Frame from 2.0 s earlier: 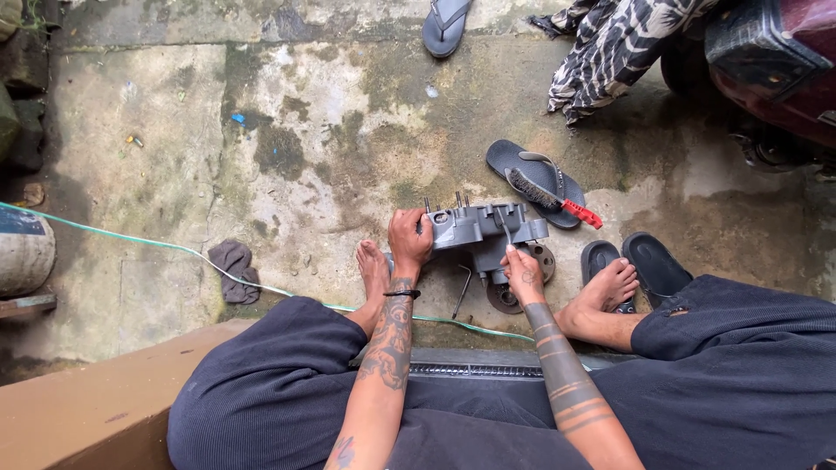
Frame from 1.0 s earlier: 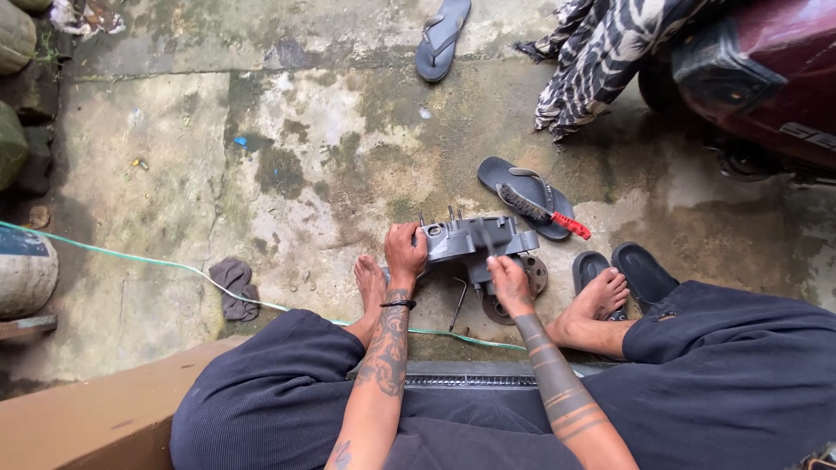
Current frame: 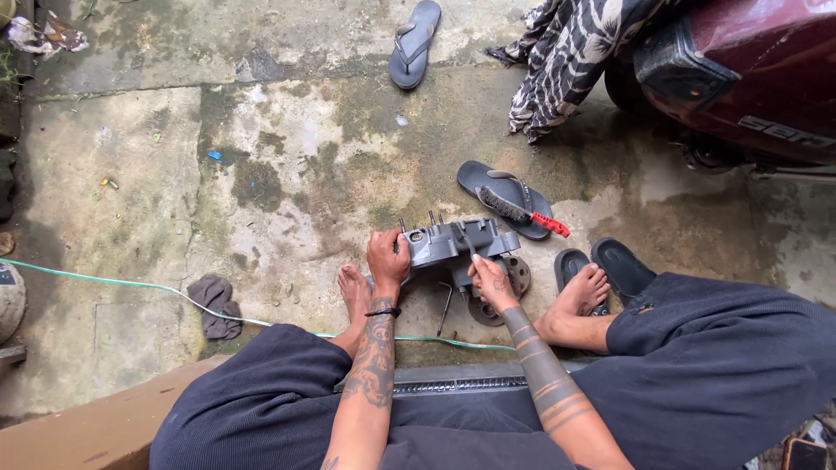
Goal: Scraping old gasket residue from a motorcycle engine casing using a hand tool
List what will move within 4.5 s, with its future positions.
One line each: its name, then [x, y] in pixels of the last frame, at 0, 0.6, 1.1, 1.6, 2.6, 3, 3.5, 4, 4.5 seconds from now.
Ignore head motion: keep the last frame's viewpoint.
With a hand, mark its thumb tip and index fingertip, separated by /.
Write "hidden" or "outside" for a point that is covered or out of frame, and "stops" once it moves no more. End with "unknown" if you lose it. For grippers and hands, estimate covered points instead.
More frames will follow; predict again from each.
small metal-handled wire brush: [468, 243] [469, 242] [469, 244] [460, 244] [456, 240] [452, 243] [449, 242] [450, 227] [459, 209]
right hand: [477, 256]/[471, 276] [479, 255]/[476, 275] [478, 257]/[473, 277] [470, 257]/[468, 277] [470, 253]/[472, 274] [466, 256]/[471, 279] [464, 252]/[470, 271] [465, 234]/[473, 251] [474, 214]/[482, 231]

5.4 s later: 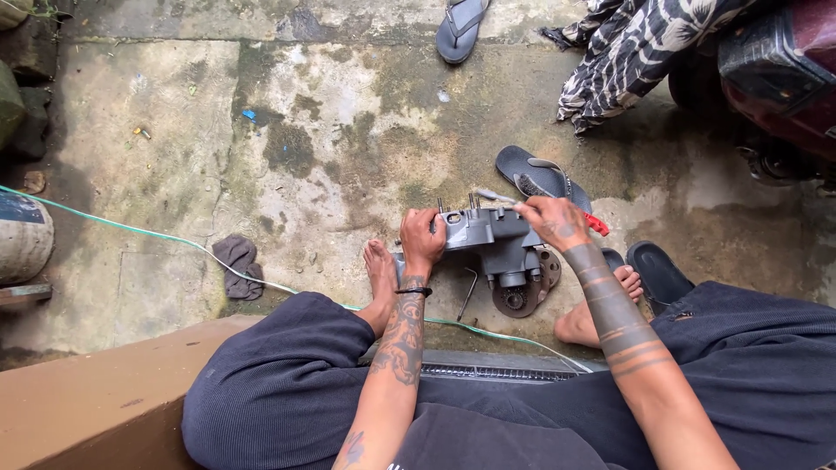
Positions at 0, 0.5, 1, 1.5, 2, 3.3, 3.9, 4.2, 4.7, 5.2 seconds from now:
small metal-handled wire brush: [499, 198] [511, 211] [495, 220] [536, 202] [455, 209] [465, 243] [473, 234] [467, 235] [447, 241] [532, 225]
left hand: [439, 217]/[441, 216] [439, 217]/[442, 216] [433, 214]/[441, 212] [430, 219]/[430, 203] [431, 219]/[435, 206] [423, 214]/[434, 211] [416, 216]/[431, 211] [409, 222]/[416, 222] [426, 237]/[431, 232] [426, 237]/[435, 235]
right hand: [520, 206]/[528, 218] [525, 211]/[528, 211] [509, 220]/[510, 218] [547, 214]/[550, 212] [479, 236]/[472, 219] [497, 257]/[490, 249] [505, 237]/[497, 231] [495, 241]/[489, 234] [483, 251]/[472, 243] [569, 238]/[561, 228]

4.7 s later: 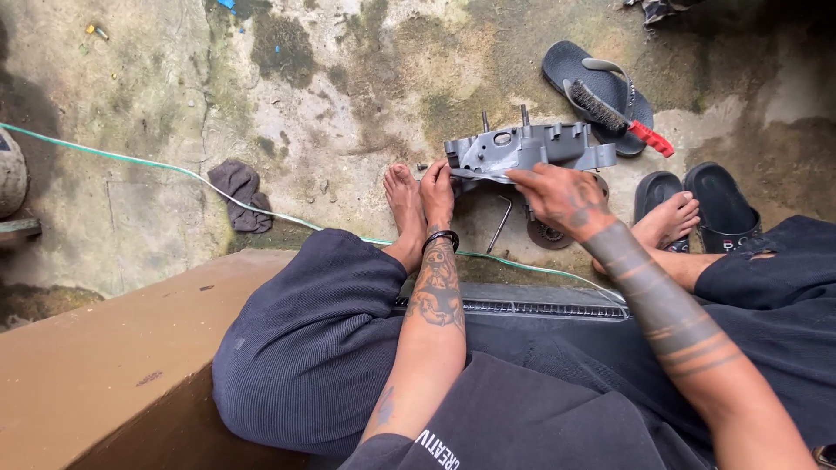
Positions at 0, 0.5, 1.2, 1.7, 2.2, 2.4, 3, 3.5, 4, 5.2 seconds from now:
small metal-handled wire brush: [478, 175] [582, 154] [553, 157] [509, 139] [552, 156] [523, 130] [532, 143] [529, 136] [533, 163] [540, 224]
left hand: [446, 166]/[451, 160] [447, 168]/[456, 164] [448, 168]/[454, 166] [442, 164]/[448, 166] [439, 130]/[448, 129] [450, 127]/[451, 123] [457, 133]/[465, 123] [452, 131]/[457, 121] [466, 138]/[468, 119] [460, 136]/[459, 117]
right hand: [521, 186]/[509, 177] [628, 171]/[618, 159] [587, 184]/[578, 171] [537, 162]/[529, 150] [574, 186]/[566, 171] [541, 157]/[532, 144] [554, 179]/[545, 160] [558, 170]/[545, 150] [563, 192]/[551, 180] [570, 245]/[561, 235]

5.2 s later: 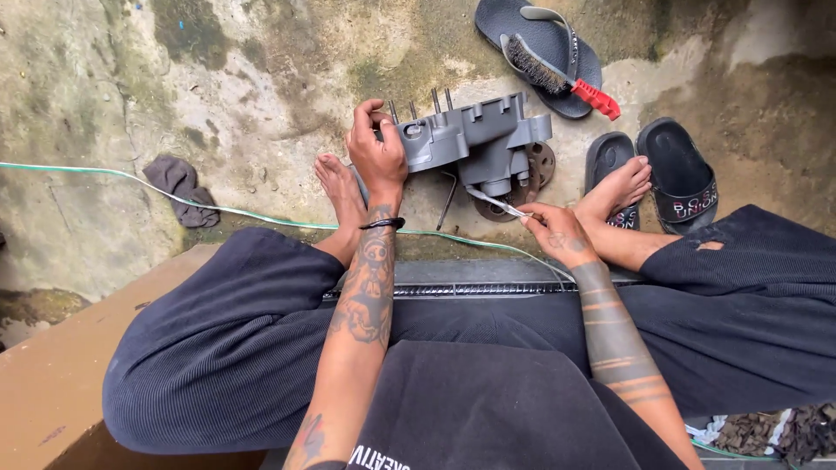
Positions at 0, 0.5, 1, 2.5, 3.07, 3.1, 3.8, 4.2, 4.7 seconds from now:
small metal-handled wire brush: [496, 202] [535, 163] [520, 179] [458, 169] [442, 178] [442, 178] hidden hidden [436, 191]
left hand: [387, 124]/[383, 102] [389, 120]/[385, 98] [393, 121]/[387, 103] [392, 120]/[389, 104] [397, 122]/[393, 107] [397, 123]/[392, 107] [395, 122]/[394, 106] [392, 122]/[391, 110] [394, 130]/[395, 120]
right hand: [528, 223]/[519, 213] [564, 190]/[557, 175] [548, 195]/[540, 184] [483, 176]/[482, 172] [458, 185]/[459, 178] [454, 187]/[454, 181] [438, 217]/[428, 209] [436, 201]/[435, 196] [447, 201]/[444, 191]

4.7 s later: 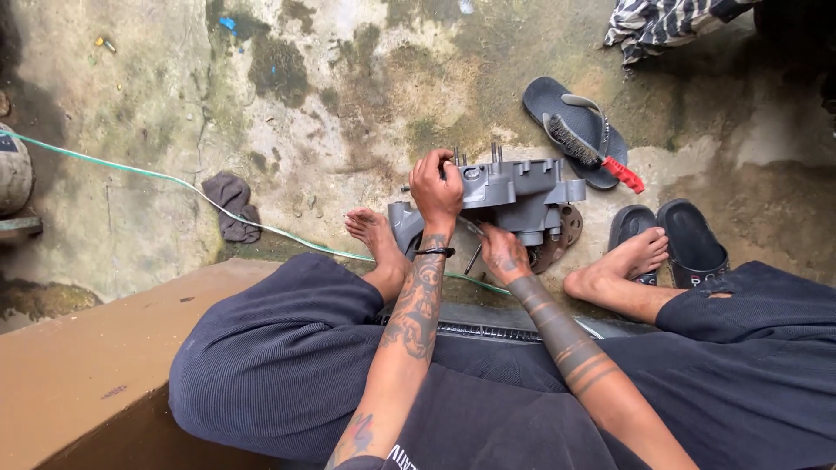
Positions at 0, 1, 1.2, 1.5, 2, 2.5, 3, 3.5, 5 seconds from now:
small metal-handled wire brush: [472, 227] [553, 182] [527, 187] [521, 191] [513, 183] [527, 185] [530, 185] [534, 186] [561, 188]
right hand: [481, 237]/[478, 228] [566, 205]/[561, 201] [535, 213]/[529, 210] [531, 214]/[521, 218] [528, 215]/[520, 218] [537, 210]/[527, 213] [541, 211]/[532, 217] [548, 214]/[538, 221] [560, 214]/[555, 214]

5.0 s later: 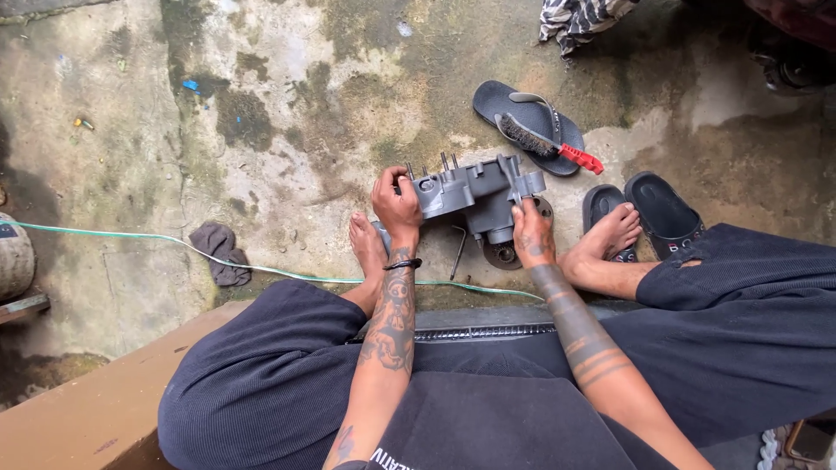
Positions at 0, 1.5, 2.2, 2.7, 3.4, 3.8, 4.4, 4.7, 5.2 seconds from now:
small metal-handled wire brush: [512, 184] [519, 214] [533, 202] [512, 223] [530, 205] [544, 197] [544, 215] [545, 225] [569, 237]
right hand: [515, 209]/[513, 210] [522, 241]/[525, 243] [529, 225]/[529, 231] [511, 240]/[505, 252] [555, 214]/[576, 204] [563, 211]/[574, 204] [565, 228]/[626, 202] [565, 241]/[568, 242] [589, 242]/[588, 237]

